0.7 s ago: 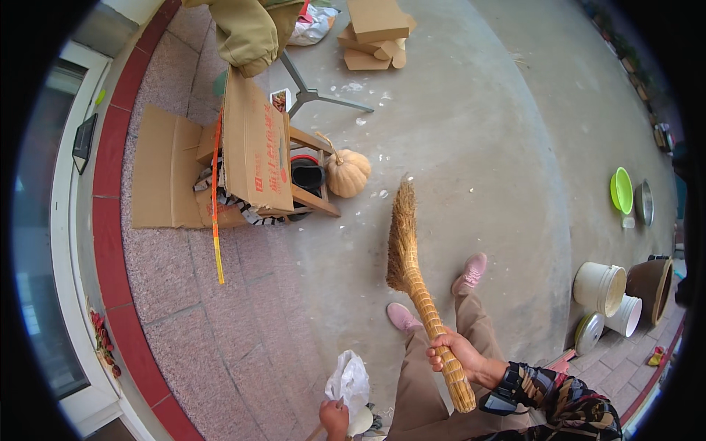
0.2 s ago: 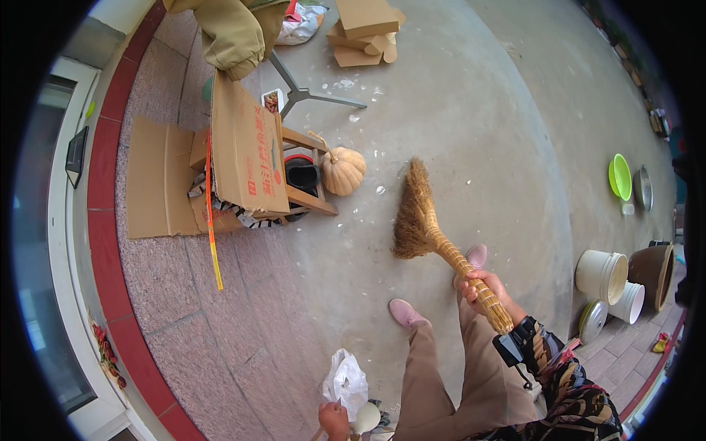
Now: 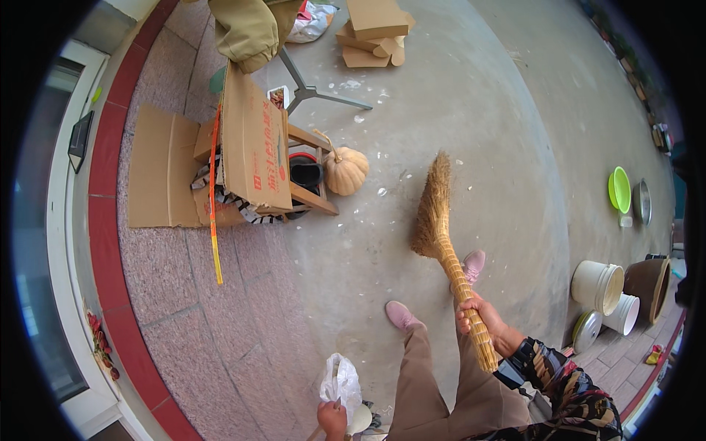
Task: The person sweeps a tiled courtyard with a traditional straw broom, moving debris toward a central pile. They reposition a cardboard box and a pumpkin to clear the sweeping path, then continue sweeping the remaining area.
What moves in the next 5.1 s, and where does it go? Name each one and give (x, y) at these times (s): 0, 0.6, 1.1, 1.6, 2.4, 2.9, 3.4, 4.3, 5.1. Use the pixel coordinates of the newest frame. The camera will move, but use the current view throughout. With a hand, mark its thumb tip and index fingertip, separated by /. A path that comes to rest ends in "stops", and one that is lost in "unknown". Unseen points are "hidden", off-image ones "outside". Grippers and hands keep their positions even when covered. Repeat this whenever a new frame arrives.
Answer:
straw broom: (445, 248) (412, 267) (525, 171) (527, 145) (491, 83) (553, 60) (517, 40) (578, 131) (456, 221)
white plastic bag: (341, 383) (339, 382) (364, 334) (389, 257) (403, 160) (441, 101) (436, 60) (449, 25) (486, 33)
left hand: (340, 406)/(337, 408) (330, 406)/(327, 407) (351, 363)/(347, 366) (376, 283)/(371, 287) (392, 172)/(386, 174) (432, 99)/(426, 100) (426, 51)/(421, 51) (439, 10)/(435, 9) (482, 12)/(481, 9)
right hand: (461, 307)/(458, 294) (445, 304)/(440, 297) (547, 207)/(540, 202) (552, 174)/(543, 174) (522, 106)/(512, 116) (562, 74)/(559, 81) (526, 44)/(517, 54) (558, 92)/(555, 110) (453, 190)/(451, 189)

